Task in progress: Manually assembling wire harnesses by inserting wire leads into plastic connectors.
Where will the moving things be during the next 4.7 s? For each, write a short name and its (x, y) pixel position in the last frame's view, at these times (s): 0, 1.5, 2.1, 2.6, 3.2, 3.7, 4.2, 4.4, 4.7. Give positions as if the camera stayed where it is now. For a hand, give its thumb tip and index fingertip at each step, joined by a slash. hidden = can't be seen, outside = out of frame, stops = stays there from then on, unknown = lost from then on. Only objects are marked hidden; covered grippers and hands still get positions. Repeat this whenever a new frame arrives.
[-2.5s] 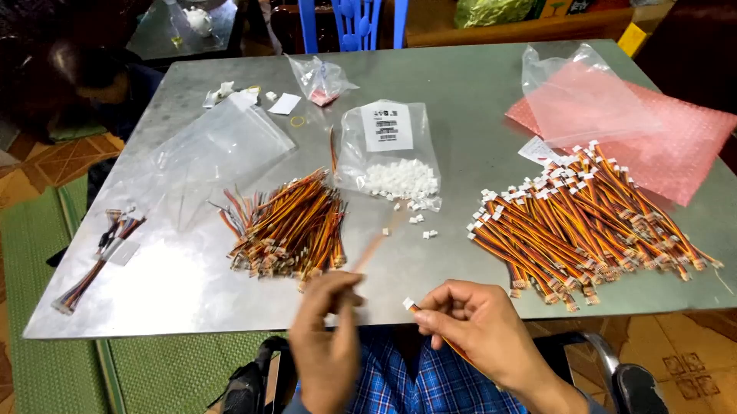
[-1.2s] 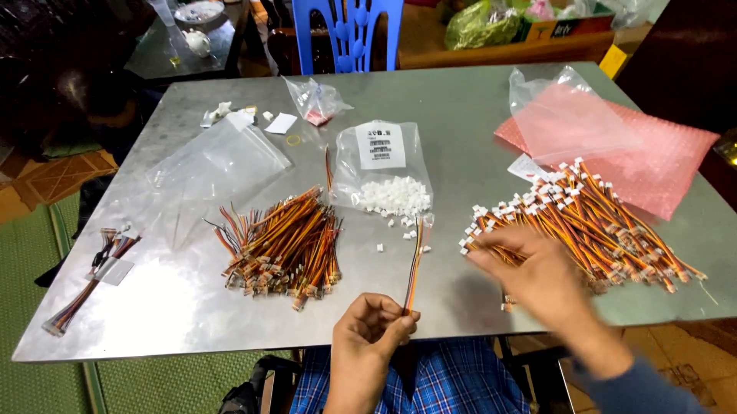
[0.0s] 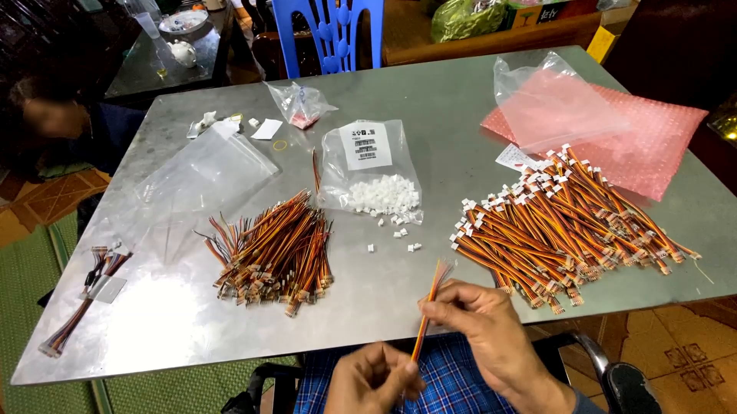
orange multicolor wire lead: (426, 316) (428, 369) (450, 365) (463, 329) (464, 335) (419, 311) (415, 306) stops
small white plastic connector: (371, 247) (371, 247) (371, 247) (367, 247) (399, 293) (400, 305) stops
left hand: (417, 359)/(415, 372) (425, 322)/(421, 321) (413, 314)/(405, 323) (376, 261)/(366, 244) (395, 288)/(401, 285) (396, 295)/(407, 296) (398, 291)/(410, 295) (399, 292)/(409, 292) (404, 301)/(411, 291)
right hand: (421, 309)/(430, 312) (417, 338)/(438, 346) (414, 334)/(417, 337) (427, 299)/(431, 305) (423, 308)/(428, 317) (411, 313)/(409, 321) (412, 311)/(415, 317) (414, 306)/(418, 319) (416, 305)/(422, 316)

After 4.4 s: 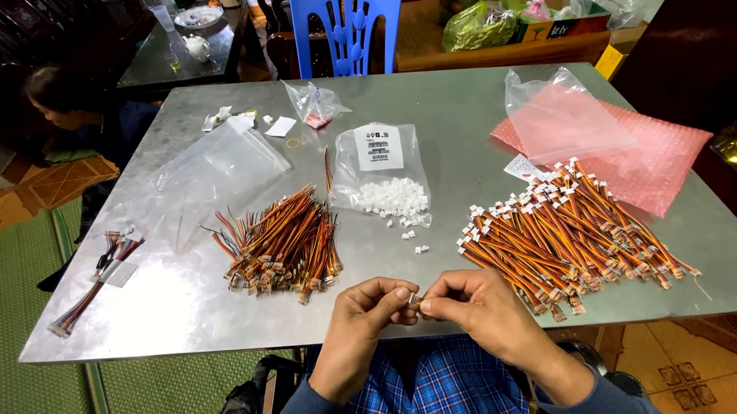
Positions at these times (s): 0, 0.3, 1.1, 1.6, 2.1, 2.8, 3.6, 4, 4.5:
orange multicolor wire lead: (421, 304) (425, 301) (426, 299) (425, 299) (427, 302) (425, 298) (477, 286) hidden hidden
small white plastic connector: (411, 298) (415, 297) (417, 298) (417, 297) (418, 300) (420, 296) (443, 261) hidden hidden
left hand: (408, 290)/(418, 290) (413, 298)/(419, 289) (414, 296)/(423, 293) (412, 295)/(422, 292) (412, 296)/(424, 292) (416, 290)/(423, 298) (365, 300)/(356, 282) (312, 281)/(307, 281) (297, 262)/(298, 263)
right hand: (422, 304)/(425, 316) (424, 302)/(429, 314) (427, 302)/(425, 308) (425, 305)/(427, 310) (428, 306)/(428, 310) (425, 301)/(425, 313) (451, 270)/(448, 275) (460, 269)/(455, 247) (454, 293)/(449, 276)

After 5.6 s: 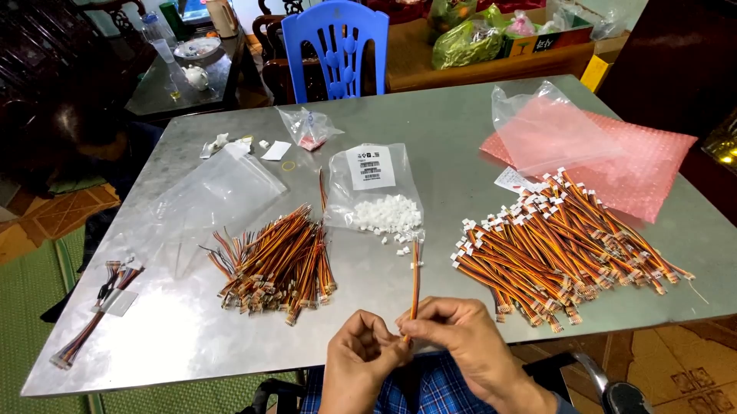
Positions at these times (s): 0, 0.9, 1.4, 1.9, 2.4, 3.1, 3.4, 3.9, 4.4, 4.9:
orange multicolor wire lead: (415, 290) (428, 376) (430, 317) (476, 334) (467, 335) (420, 325) stops
small white plastic connector: (419, 263) (419, 263) (419, 263) (419, 264) (401, 306) (405, 318) (407, 322) (413, 329) stops
left hand: (408, 341)/(385, 342) (427, 328)/(419, 332) (423, 305)/(415, 318) (427, 268)/(422, 264) (402, 304)/(401, 295) (402, 312)/(415, 310) (403, 317)/(414, 314) (411, 329)/(419, 319) stops
right hand: (402, 329)/(408, 331) (412, 345)/(430, 356) (426, 322)/(424, 322) (447, 303)/(444, 308) (431, 311)/(429, 315) (417, 327)/(416, 333) (416, 329)/(419, 339) (424, 333)/(426, 343) (421, 335)/(426, 349) (424, 331)/(424, 339)

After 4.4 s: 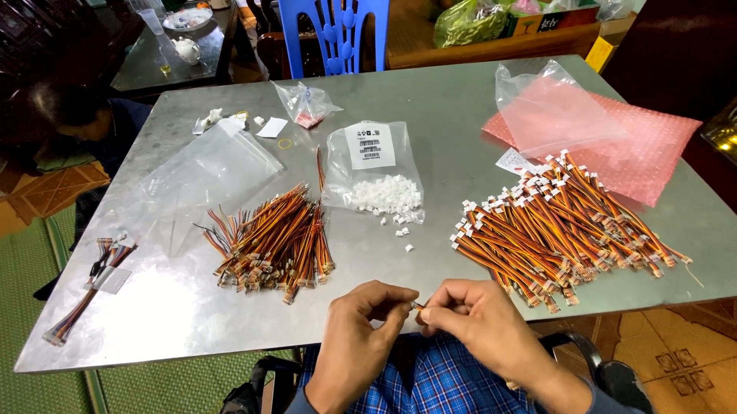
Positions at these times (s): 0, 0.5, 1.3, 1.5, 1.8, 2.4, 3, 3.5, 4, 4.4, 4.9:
orange multicolor wire lead: (423, 308) (422, 307) (419, 303) (417, 308) (417, 309) (480, 257) hidden hidden hidden hidden hidden
orange multicolor wire lead: hidden hidden hidden hidden hidden hidden (343, 261) (387, 265) (413, 283) (421, 324) (425, 361)
small white plastic connector: (413, 305) (414, 304) (412, 300) (413, 306) (411, 309) (456, 244) hidden hidden hidden hidden hidden
left hand: (408, 306)/(418, 298) (412, 303)/(420, 297) (406, 295)/(417, 292) (413, 301)/(416, 310) (406, 297)/(411, 310) (335, 285)/(310, 281) (354, 301)/(351, 298) (394, 312)/(372, 313) (410, 340)/(388, 332) (408, 372)/(405, 348) (414, 313)/(410, 312)
right hand: (421, 313)/(425, 327) (423, 309)/(423, 318) (419, 305)/(417, 317) (416, 309)/(418, 320) (416, 311)/(418, 320) (488, 239)/(489, 219) (408, 303)/(406, 310) (385, 314)/(385, 312) (402, 301)/(406, 303) (414, 299)/(419, 305) (403, 332)/(416, 338)

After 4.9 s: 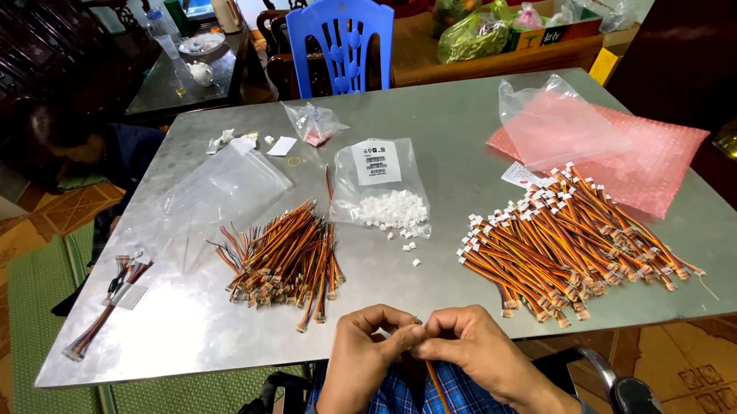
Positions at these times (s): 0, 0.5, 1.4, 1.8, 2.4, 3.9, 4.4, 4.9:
orange multicolor wire lead: (434, 377) (448, 373) (477, 333) (466, 343) (430, 315) (424, 312) (460, 307) (456, 302)
left hand: (423, 329)/(418, 328) (424, 323)/(413, 327) (412, 273)/(413, 261) (429, 298)/(432, 301) (421, 304)/(418, 313) (415, 300)/(411, 312) (421, 301)/(413, 282) (414, 267)/(414, 266)
right hand: (412, 348)/(424, 354) (418, 345)/(438, 353) (444, 302)/(444, 308) (431, 310)/(430, 311) (426, 319)/(428, 330) (425, 316)/(427, 325) (453, 301)/(453, 306) (453, 301)/(451, 305)

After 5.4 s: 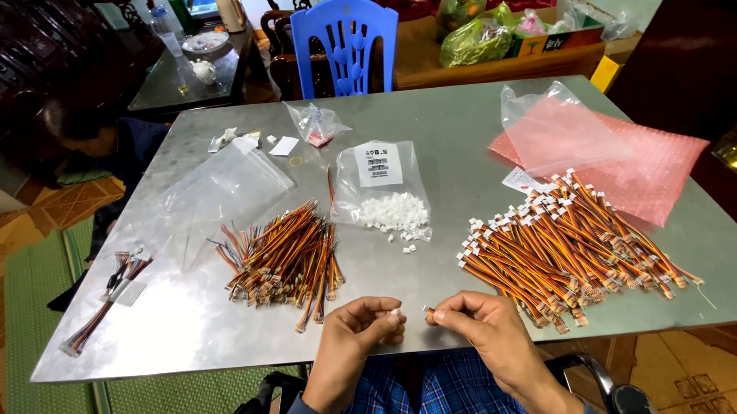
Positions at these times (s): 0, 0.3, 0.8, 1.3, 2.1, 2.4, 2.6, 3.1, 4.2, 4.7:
orange multicolor wire lead: (435, 313) (422, 321) (416, 328) (421, 331) (423, 331) (421, 333) (422, 328) (419, 331) hidden hidden
orange multicolor wire lead: (311, 290) (311, 290) (311, 290) (311, 290) (311, 290) (311, 290) (311, 290) (311, 290) (326, 286) (417, 292)
small white plastic connector: (395, 312) (404, 319) (405, 323) (409, 328) (412, 327) (413, 329) (416, 325) (415, 327) hidden hidden
left hand: (399, 316)/(399, 306) (404, 316)/(402, 314) (402, 314)/(411, 315) (405, 321)/(413, 321) (407, 323)/(417, 319) (408, 326)/(418, 323) (411, 325)/(420, 324) (416, 324)/(418, 335) (327, 322)/(323, 317) (409, 346)/(407, 350)
right hand: (434, 313)/(430, 319) (424, 322)/(419, 326) (419, 328)/(415, 333) (420, 329)/(423, 339) (421, 329)/(417, 338) (421, 330)/(420, 341) (417, 327)/(416, 339) (421, 331)/(420, 344) (439, 305)/(436, 306) (402, 335)/(408, 343)

